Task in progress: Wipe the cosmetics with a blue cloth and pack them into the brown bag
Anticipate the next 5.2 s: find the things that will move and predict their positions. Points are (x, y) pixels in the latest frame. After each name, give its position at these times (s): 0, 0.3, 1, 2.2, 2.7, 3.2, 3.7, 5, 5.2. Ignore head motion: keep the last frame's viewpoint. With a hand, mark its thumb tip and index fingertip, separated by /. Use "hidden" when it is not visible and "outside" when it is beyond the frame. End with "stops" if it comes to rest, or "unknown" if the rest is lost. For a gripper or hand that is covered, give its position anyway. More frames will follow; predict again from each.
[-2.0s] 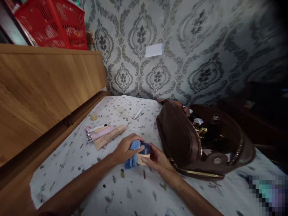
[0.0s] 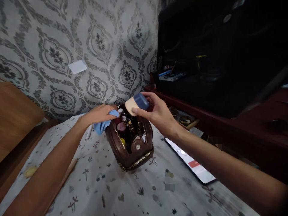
blue cloth: (104, 123) (101, 124) (99, 124) (77, 153) (88, 146) (84, 185) (95, 181) (83, 180) (77, 187)
cream jar with dark blue lid: (137, 104) (119, 106) (113, 114) (117, 117) stops
white lip balm stick: (90, 131) (90, 131) (90, 131) (90, 131) (90, 132) (99, 174) (88, 169) (94, 171) (89, 181)
left hand: (115, 116)/(114, 117) (107, 116)/(107, 118) (105, 117)/(108, 118) (77, 141)/(79, 137) (90, 139)/(88, 135) (89, 178)/(89, 174) (95, 189)/(96, 170) (83, 180)/(83, 186) (76, 178)/(75, 194)
right hand: (131, 109)/(137, 96) (117, 111)/(119, 98) (115, 121)/(111, 112) (83, 168)/(79, 171) (98, 161)/(95, 157) (98, 165)/(95, 160) (103, 180)/(100, 176) (86, 181)/(89, 174) (79, 196)/(83, 184)

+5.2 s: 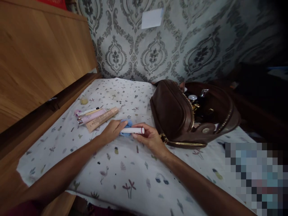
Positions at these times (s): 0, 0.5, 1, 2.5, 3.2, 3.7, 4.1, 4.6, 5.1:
blue cloth: (126, 128) (128, 123) (131, 132) hidden hidden (192, 112) (185, 114) (181, 117) (179, 116)
white lip balm stick: (133, 130) (139, 132) (142, 127) (131, 132) (173, 110) (265, 90) (205, 102) hidden hidden
left hand: (129, 121)/(122, 132) (129, 122)/(128, 123) (134, 136)/(134, 129) unknown
right hand: (132, 134)/(132, 129) (137, 125)/(133, 130) (141, 134)/(132, 134) (130, 142)/(130, 135) (154, 128)/(163, 128) (256, 102)/(244, 100) (213, 109)/(203, 106) (183, 107)/(178, 108) (189, 108)/(184, 109)

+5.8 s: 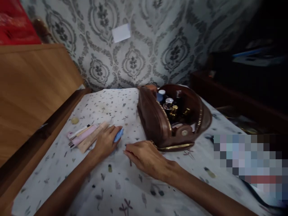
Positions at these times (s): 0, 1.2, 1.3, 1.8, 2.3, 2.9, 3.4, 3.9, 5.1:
blue cloth: (118, 136) (91, 131) (79, 129) (75, 134) (84, 127) (91, 127) (91, 132) (92, 133) (74, 125)
small yellow jar: (75, 121) (75, 121) (75, 121) (75, 121) (75, 121) (75, 121) (75, 121) (75, 121) (67, 120)
small pink and white tube: (70, 135) (70, 135) (72, 136) (80, 141) (86, 138) (120, 137) (121, 129) stops
large beige tube: (92, 137) (92, 137) (92, 137) (92, 137) (92, 137) (92, 137) (92, 137) (102, 134) (107, 131)
left hand: (118, 134)/(121, 128) (90, 122)/(94, 120) (78, 122)/(81, 121) (77, 130)/(78, 127) (87, 124)/(91, 118) (90, 120)/(94, 116) (96, 124)/(96, 121) (97, 125)/(99, 123) (77, 122)/(75, 119)
right hand: (125, 151)/(130, 159) (110, 146)/(113, 153) (110, 147)/(113, 153) (111, 148)/(114, 154) (111, 146)/(111, 145) (114, 129)/(119, 132) (116, 138)/(117, 132) (111, 147)/(107, 141) (116, 144)/(111, 140)

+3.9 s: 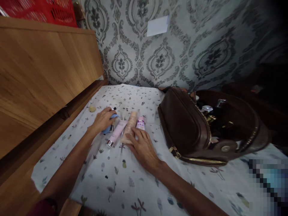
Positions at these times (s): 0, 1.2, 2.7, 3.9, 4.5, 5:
blue cloth: (109, 124) (92, 112) (131, 147) (131, 149) (131, 152) (129, 149)
small yellow jar: (92, 109) (86, 106) (142, 146) (144, 139) (144, 143) (142, 144)
left hand: (116, 117)/(117, 116) (94, 110)/(93, 107) (139, 139)/(140, 137) (140, 144)/(138, 130) (138, 146)/(141, 136) (134, 144)/(134, 135)
right hand: (129, 143)/(125, 136) (135, 140)/(130, 135) (146, 147)/(141, 142) (143, 144)/(143, 135) (150, 139)/(143, 140) (156, 142)/(143, 142)

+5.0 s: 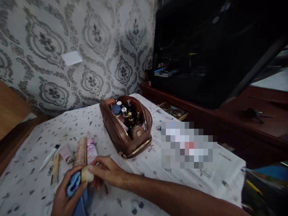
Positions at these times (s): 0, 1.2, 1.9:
blue cloth: (77, 191) (82, 194) (86, 192)
small yellow jar: (87, 175) (109, 129) (122, 116)
left hand: (83, 179)/(81, 168) (82, 176)/(82, 168) (90, 177)/(91, 170)
right hand: (87, 167)/(89, 170) (104, 141)/(108, 126) (122, 116)/(121, 114)

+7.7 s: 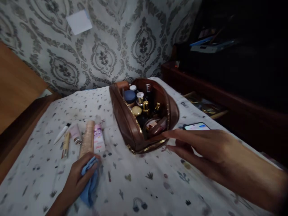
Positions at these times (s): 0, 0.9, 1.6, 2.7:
blue cloth: (90, 180) (64, 162) (85, 182) (70, 180)
slim beige concealer tube: (66, 145) (61, 140) (88, 151) (75, 186)
left hand: (97, 162)/(100, 160) (67, 149)/(65, 144) (90, 167)/(91, 153) (71, 152)/(72, 166)
right hand: (170, 143)/(159, 138) (88, 178)/(85, 177) (86, 171)/(86, 163) (79, 192)/(86, 177)

